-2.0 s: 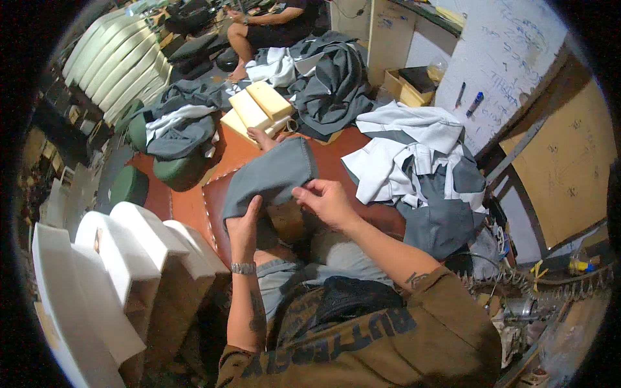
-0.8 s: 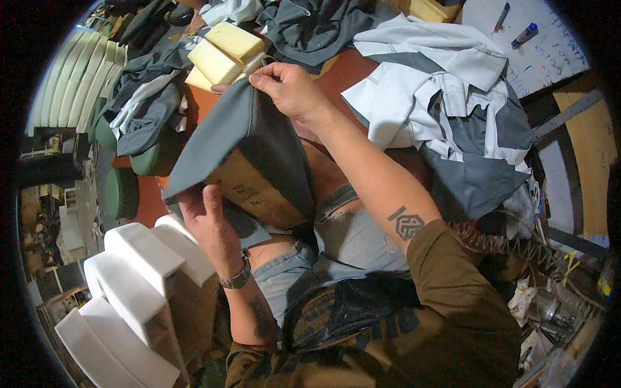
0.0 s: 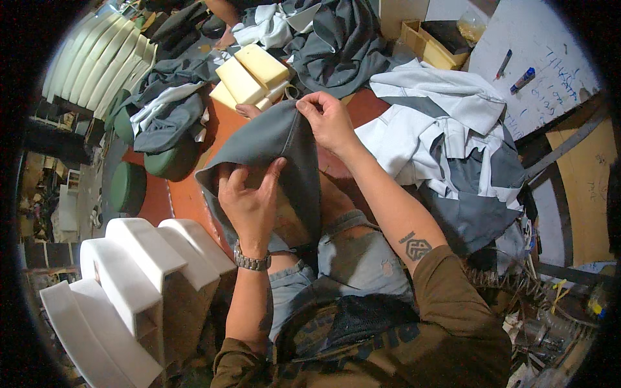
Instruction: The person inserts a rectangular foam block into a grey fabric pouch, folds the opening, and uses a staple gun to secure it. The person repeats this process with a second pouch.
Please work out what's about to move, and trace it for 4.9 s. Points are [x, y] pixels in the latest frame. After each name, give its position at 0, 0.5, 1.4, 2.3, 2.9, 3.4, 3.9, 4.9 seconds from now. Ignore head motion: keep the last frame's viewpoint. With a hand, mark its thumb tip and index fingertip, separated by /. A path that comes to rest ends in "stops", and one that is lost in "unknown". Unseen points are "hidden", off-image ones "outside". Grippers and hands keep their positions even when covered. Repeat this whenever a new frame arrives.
grey fabric-covered block with brown board backing: [277, 155] [287, 159] [275, 172] [267, 178] [269, 172] [254, 175] [251, 177] [244, 190]
left hand: [279, 164]/[256, 168] [273, 160]/[260, 162] [231, 193]/[227, 180] [211, 168]/[241, 192] [215, 153]/[237, 160] [226, 176]/[236, 185] [236, 184]/[234, 183] [233, 216]/[226, 206]
right hand: [296, 102]/[299, 104] [305, 103]/[308, 106] [285, 151]/[270, 134] [292, 150]/[264, 140] [295, 149]/[266, 142] [299, 150]/[259, 158] [307, 149]/[266, 163] [255, 213]/[286, 165]

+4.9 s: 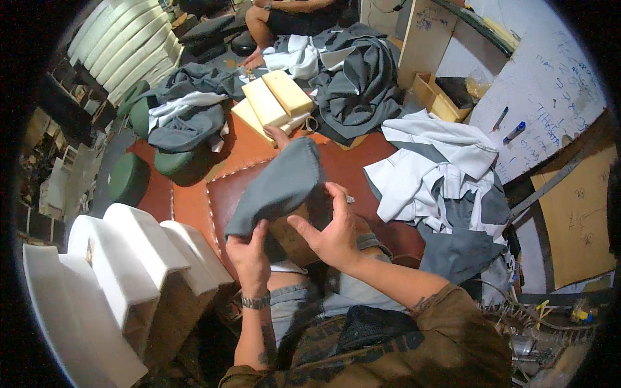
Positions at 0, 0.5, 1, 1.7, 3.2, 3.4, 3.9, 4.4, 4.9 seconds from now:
grey fabric-covered block with brown board backing: [281, 199] [256, 217] [245, 206] [286, 237] [285, 258] [280, 261] [276, 260] [265, 256] [286, 293]
left hand: [264, 222]/[255, 212] [254, 245]/[250, 241] [183, 188]/[189, 187] [240, 195]/[244, 194] [280, 293]/[284, 286] [261, 285]/[269, 273] [267, 287]/[258, 273] [255, 280]/[236, 266] [282, 330]/[261, 311]
right hand: [292, 221]/[326, 183] [276, 220]/[296, 192] [240, 178]/[234, 159] [305, 204]/[301, 189] [286, 284]/[298, 299] [283, 291]/[296, 303] [285, 284]/[300, 303] [267, 295]/[285, 302] [316, 230]/[306, 220]

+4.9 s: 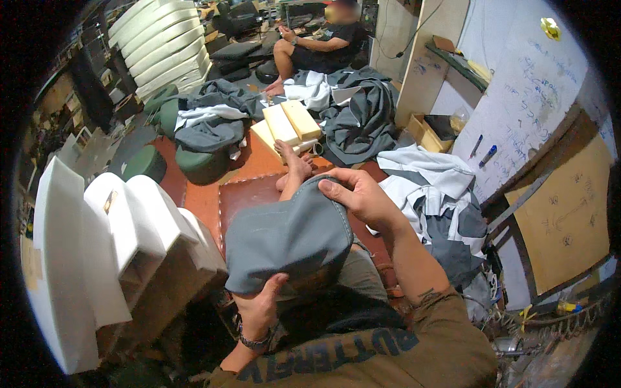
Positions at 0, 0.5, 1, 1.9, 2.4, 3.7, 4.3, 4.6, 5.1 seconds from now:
grey fabric-covered block with brown board backing: [289, 238] [280, 192] [279, 210] [288, 206] [273, 220] [280, 215] [283, 206] [281, 217] [283, 226]
left hand: [279, 275]/[263, 260] [264, 200]/[252, 193] [261, 219]/[251, 215] [285, 227]/[270, 219] [252, 250]/[263, 258] [251, 259]/[254, 270] [221, 229]/[248, 208] [246, 238]/[252, 225] [244, 248]/[250, 239]
right hand: [319, 185]/[312, 185] [309, 135]/[304, 135] [294, 162]/[294, 165] [293, 222]/[323, 170] [289, 235]/[312, 190] [303, 244]/[314, 201] [294, 234]/[296, 241] [292, 228]/[290, 232] [294, 240]/[303, 255]

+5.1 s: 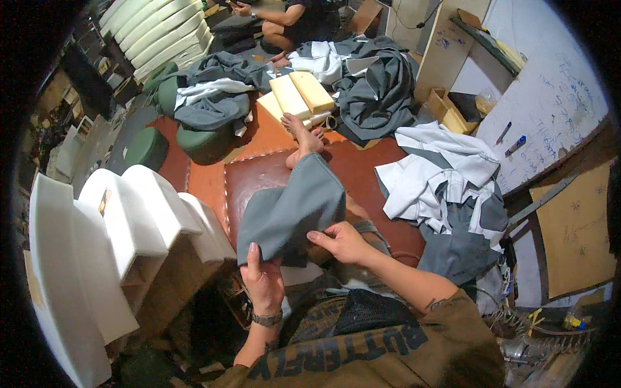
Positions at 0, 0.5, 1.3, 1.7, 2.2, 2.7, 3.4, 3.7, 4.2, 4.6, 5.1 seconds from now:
grey fabric-covered block with brown board backing: [294, 218] [293, 210] [284, 201] [291, 197] [286, 200] [291, 204] [287, 219] [284, 213] [278, 213] [281, 206] [278, 203]
left hand: [251, 246]/[257, 233] [302, 219]/[300, 225] [265, 205]/[259, 211] [262, 224]/[250, 212] [267, 222]/[261, 220] [292, 224]/[285, 221] [296, 246]/[287, 237] [289, 242]/[284, 236] [281, 236]/[275, 232] [280, 227]/[272, 224] [277, 221]/[271, 219]
right hand: [307, 235]/[316, 248] [302, 228]/[309, 236] [315, 170]/[309, 161] [298, 148]/[295, 154] [294, 150]/[292, 151] [326, 169]/[328, 165] [324, 188]/[319, 185] [318, 191]/[312, 182] [310, 207]/[306, 185] [310, 197]/[305, 174] [295, 197]/[302, 161]

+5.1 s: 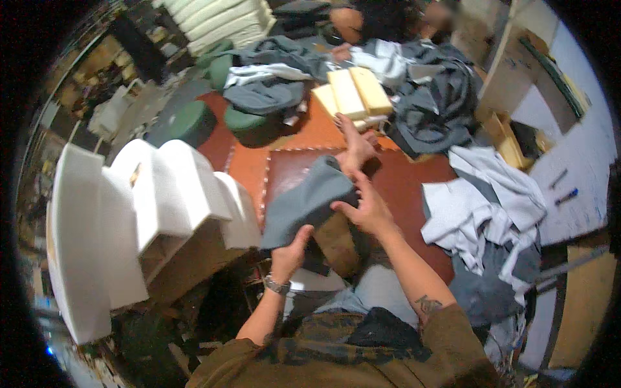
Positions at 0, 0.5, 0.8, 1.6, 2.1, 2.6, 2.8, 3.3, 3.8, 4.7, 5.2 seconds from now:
grey fabric-covered block with brown board backing: [312, 209] [318, 212] [307, 236] [315, 229] [326, 209] [338, 220] [335, 221] [337, 220] [335, 226] [340, 225] [343, 219]
left hand: [308, 227]/[303, 222] [318, 241]/[313, 230] [310, 246]/[309, 235] [316, 233]/[320, 224] [309, 215]/[306, 199] [318, 220]/[308, 219] [318, 223]/[306, 221] [325, 227]/[316, 210] [321, 229]/[314, 212] [368, 242]/[322, 215] [346, 226]/[323, 211]
right hand: [331, 207]/[346, 169] [357, 212]/[371, 172] [343, 219]/[367, 168] [358, 200]/[373, 187] [365, 207]/[394, 196] [360, 221]/[404, 169] [357, 225]/[398, 172] [361, 226]/[395, 178] [364, 228]/[401, 178] [380, 224]/[418, 173] [381, 222]/[418, 172]

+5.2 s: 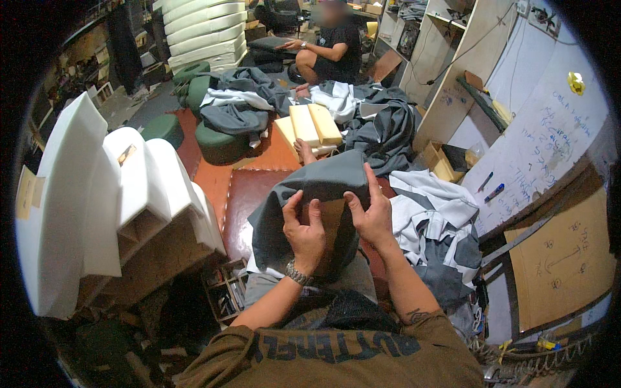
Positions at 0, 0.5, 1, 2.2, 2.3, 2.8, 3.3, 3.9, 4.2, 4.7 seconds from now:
grey fabric-covered block with brown board backing: [315, 197] [310, 205] [317, 219] [294, 209] [303, 213] [295, 220] [292, 220] [282, 217] [284, 221] [290, 225]
left hand: [317, 202]/[299, 194] [326, 219]/[281, 210] [339, 250]/[283, 232] [335, 233]/[306, 223] [331, 240]/[304, 230] [296, 267]/[290, 255] [292, 244]/[288, 234] [263, 231]/[263, 225] [269, 244]/[275, 241] [278, 263]/[280, 255]
right hand: [344, 194]/[368, 163] [337, 221]/[360, 177] [367, 188]/[361, 176] [319, 232]/[336, 211] [315, 239]/[332, 218] [303, 234]/[319, 211] [300, 232]/[314, 212] [291, 247]/[291, 223] [298, 254]/[300, 230] [309, 240]/[302, 242]

